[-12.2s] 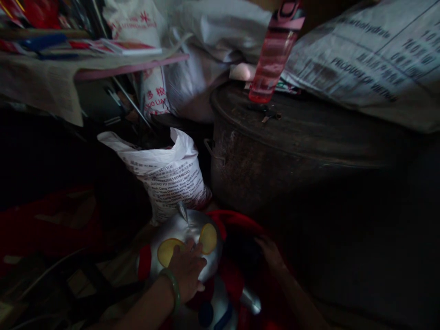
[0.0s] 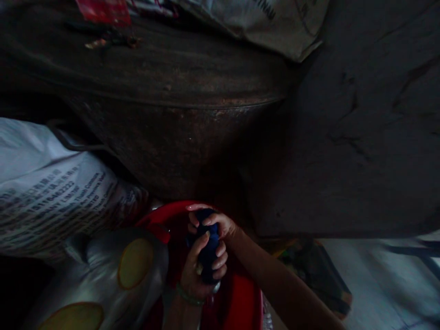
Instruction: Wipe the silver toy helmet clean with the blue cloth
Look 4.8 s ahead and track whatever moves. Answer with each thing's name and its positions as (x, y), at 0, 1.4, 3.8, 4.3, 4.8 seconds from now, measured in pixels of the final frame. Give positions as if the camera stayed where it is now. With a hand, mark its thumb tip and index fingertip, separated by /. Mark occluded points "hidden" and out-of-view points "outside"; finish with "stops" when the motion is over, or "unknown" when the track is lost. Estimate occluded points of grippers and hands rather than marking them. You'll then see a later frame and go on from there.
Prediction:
blue cloth: (207, 244) (205, 241) (198, 233) (210, 236) (216, 240)
right hand: (196, 218)/(185, 209) (192, 219)/(193, 221) (190, 231)/(181, 228) (211, 215)/(211, 217) (224, 215)/(219, 206)

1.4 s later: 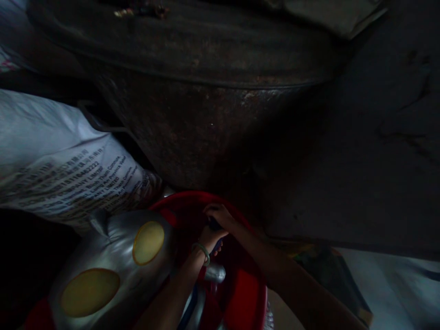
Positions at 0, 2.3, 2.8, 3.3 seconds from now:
blue cloth: (215, 232) (209, 223) (220, 228) (228, 233)
right hand: (204, 209)/(204, 211) (202, 220)/(194, 216) (223, 207)/(222, 209) (238, 209)/(233, 199)

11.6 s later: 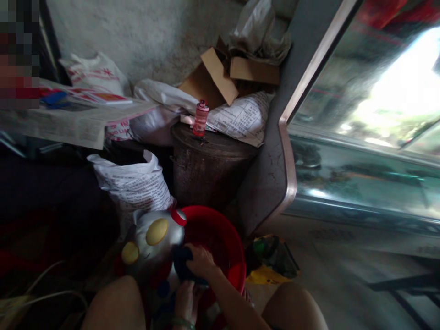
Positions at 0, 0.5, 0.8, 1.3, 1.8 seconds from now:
blue cloth: (184, 262) (189, 258) (206, 267) (230, 291) (218, 318)
right hand: (189, 264)/(183, 246) (196, 255)/(195, 244) (206, 269)/(205, 254) (230, 311)/(228, 288) outside/(220, 309)

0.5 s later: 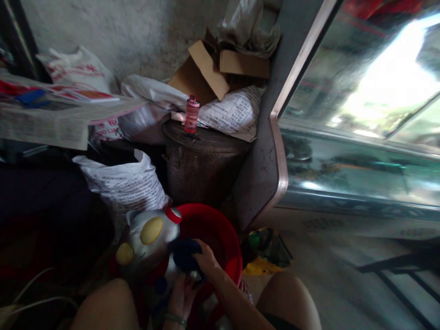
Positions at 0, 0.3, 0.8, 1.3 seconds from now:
blue cloth: (186, 255) (203, 263) (226, 284) (216, 310)
right hand: (192, 252)/(191, 241) (202, 264)/(201, 250) (226, 303)/(224, 282) outside/(217, 301)

